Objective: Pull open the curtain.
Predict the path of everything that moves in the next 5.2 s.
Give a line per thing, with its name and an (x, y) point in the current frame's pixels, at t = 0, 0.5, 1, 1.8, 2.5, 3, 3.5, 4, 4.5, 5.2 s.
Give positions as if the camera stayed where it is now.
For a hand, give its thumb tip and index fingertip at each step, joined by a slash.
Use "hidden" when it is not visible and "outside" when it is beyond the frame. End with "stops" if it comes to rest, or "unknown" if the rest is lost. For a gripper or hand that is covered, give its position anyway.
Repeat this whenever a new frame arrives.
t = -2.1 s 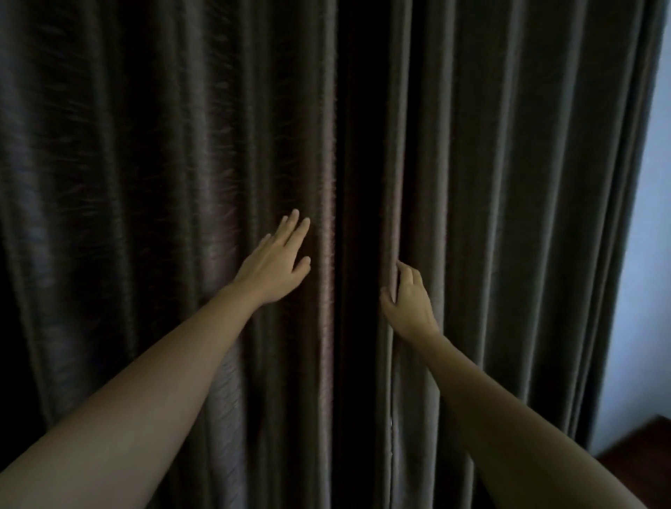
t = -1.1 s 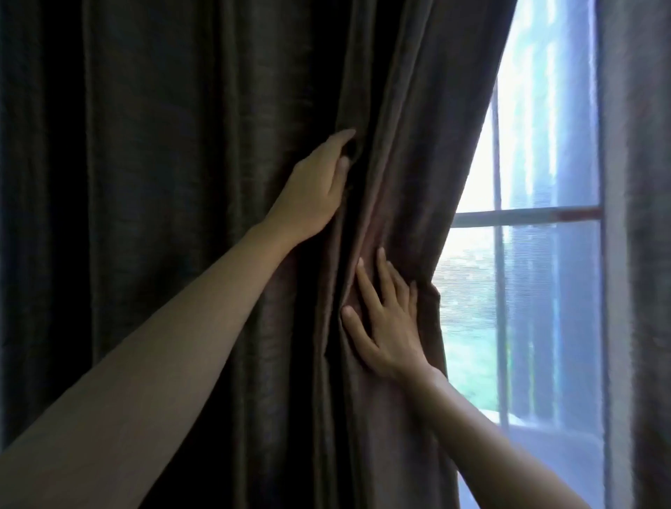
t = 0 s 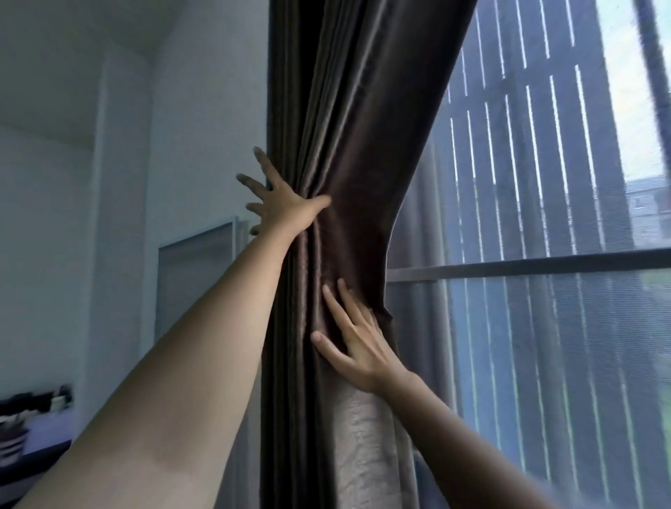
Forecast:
brown curtain panel: (341, 226) (245, 247) (307, 224) hidden hidden hidden hidden hidden hidden hidden
left hand: (324, 200)/(255, 151) (270, 219)/(253, 207) (322, 198)/(296, 130) unknown
right hand: (309, 333)/(320, 282) (261, 326)/(269, 290) (352, 317)/(358, 259) unknown

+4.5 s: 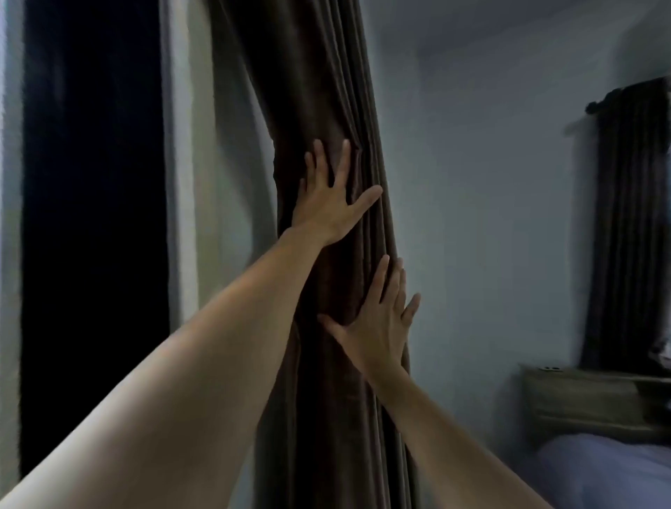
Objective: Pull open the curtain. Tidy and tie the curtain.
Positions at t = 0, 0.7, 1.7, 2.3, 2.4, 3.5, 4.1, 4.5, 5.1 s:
brown curtain panel: (341, 257) (388, 288) outside outside outside outside outside outside outside
left hand: (379, 190)/(344, 143) (385, 209)/(344, 174) outside unknown
right hand: (317, 310)/(395, 257) (345, 332)/(395, 278) outside/(374, 501) unknown

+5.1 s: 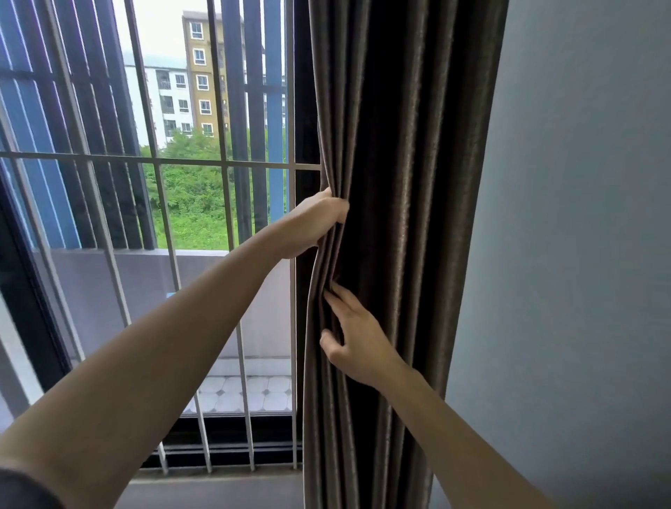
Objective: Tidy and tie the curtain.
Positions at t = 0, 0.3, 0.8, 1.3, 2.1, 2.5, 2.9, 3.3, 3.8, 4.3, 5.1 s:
brown curtain panel: (396, 241) (390, 247) (387, 244) (391, 249) (394, 253) (400, 259) (391, 263) (359, 268) (358, 269) (371, 215) (370, 236)
left hand: (348, 217)/(357, 215) (339, 208)/(350, 203) (335, 209)/(346, 201) (355, 213)/(356, 205) (346, 214)/(354, 198) (390, 219)/(369, 214) (361, 216)/(364, 210) (358, 218)/(362, 200) (380, 214)/(375, 203) (351, 239)/(355, 236) (370, 215)/(370, 209)
right hand: (322, 328)/(321, 285) (365, 265)/(366, 240) (340, 317)/(336, 278) (362, 326)/(338, 303) (354, 310)/(355, 292) (345, 322)/(344, 301) (434, 232)/(480, 191) (372, 313)/(357, 300) (357, 321)/(341, 297) (410, 217)/(376, 213) (325, 277)/(340, 253)

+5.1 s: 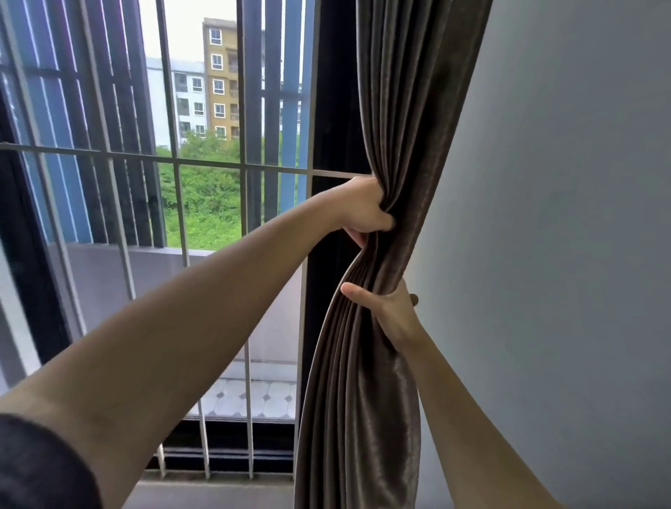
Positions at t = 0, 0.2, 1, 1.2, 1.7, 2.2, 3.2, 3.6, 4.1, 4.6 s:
brown curtain panel: (388, 247) (393, 250) (520, 272) (540, 273) (490, 274) (405, 269) (391, 263) (388, 258) (386, 264) (391, 263)
brown fabric tieback strap: (402, 409) (402, 409) (402, 409) (399, 396) (381, 383) (341, 368) (433, 373) (431, 359) (425, 350) (389, 336)
left hand: (389, 225)/(388, 219) (397, 224)/(396, 222) (388, 355)/(384, 356) (404, 349)/(389, 338) (388, 335)/(385, 348) (383, 335)/(372, 348) (412, 317)/(378, 280) (408, 307)/(385, 284) (409, 307)/(377, 279) (375, 330)/(379, 287)
right hand: (341, 286)/(356, 262) (330, 280)/(351, 267) (489, 300)/(498, 294) (510, 295)/(506, 287) (455, 294)/(465, 291) (380, 291)/(386, 285) (370, 259)/(370, 248) (395, 291)/(387, 251) (421, 305)/(416, 298) (400, 335)/(384, 299)

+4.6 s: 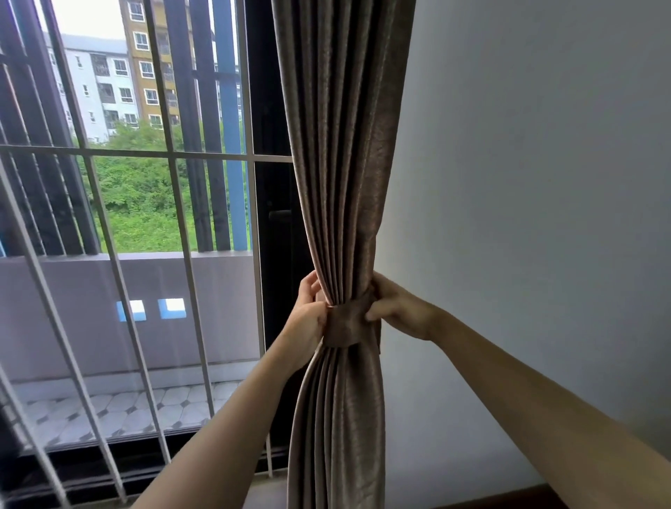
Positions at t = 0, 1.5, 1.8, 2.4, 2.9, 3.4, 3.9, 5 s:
brown curtain panel: (344, 247) (333, 247) (327, 254) (320, 252) (316, 248) (312, 252) (304, 249) (316, 256)
brown fabric tieback strap: (347, 322) (333, 314) (321, 307) (335, 327) (325, 314) (325, 305) (321, 298) (326, 303)
left hand: (333, 318)/(334, 273) (299, 283)/(297, 280) (278, 298)/(268, 295) (317, 305)/(315, 320) (309, 295)/(306, 284) (309, 290)/(305, 282) (291, 287)/(289, 278) (313, 291)/(308, 284)
right hand: (359, 320)/(340, 284) (324, 309)/(338, 275) (320, 318)/(341, 279) (354, 316)/(337, 285) (298, 329)/(330, 271) (353, 305)/(337, 280) (369, 295)/(371, 284) (370, 300)/(367, 302)

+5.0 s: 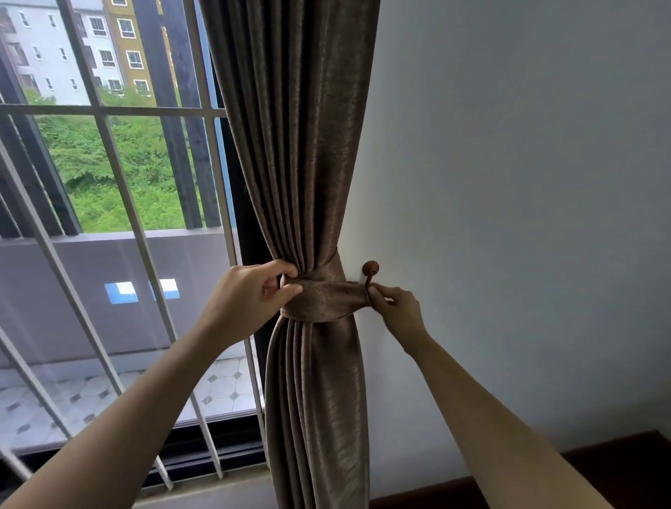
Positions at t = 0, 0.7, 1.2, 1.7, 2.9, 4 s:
brown curtain panel: (304, 241) (315, 250) (322, 248) (325, 251) (326, 248) (337, 248)
left hand: (300, 287)/(295, 276) (313, 287)/(309, 276) (292, 296)/(274, 288) (302, 336)/(305, 320) (308, 337)/(301, 331) (299, 344)/(301, 351)
right hand: (372, 289)/(368, 290) (368, 294)/(369, 288) (373, 301)/(366, 316) (325, 336)/(332, 322) (325, 336)/(336, 338) (366, 337)/(368, 335)

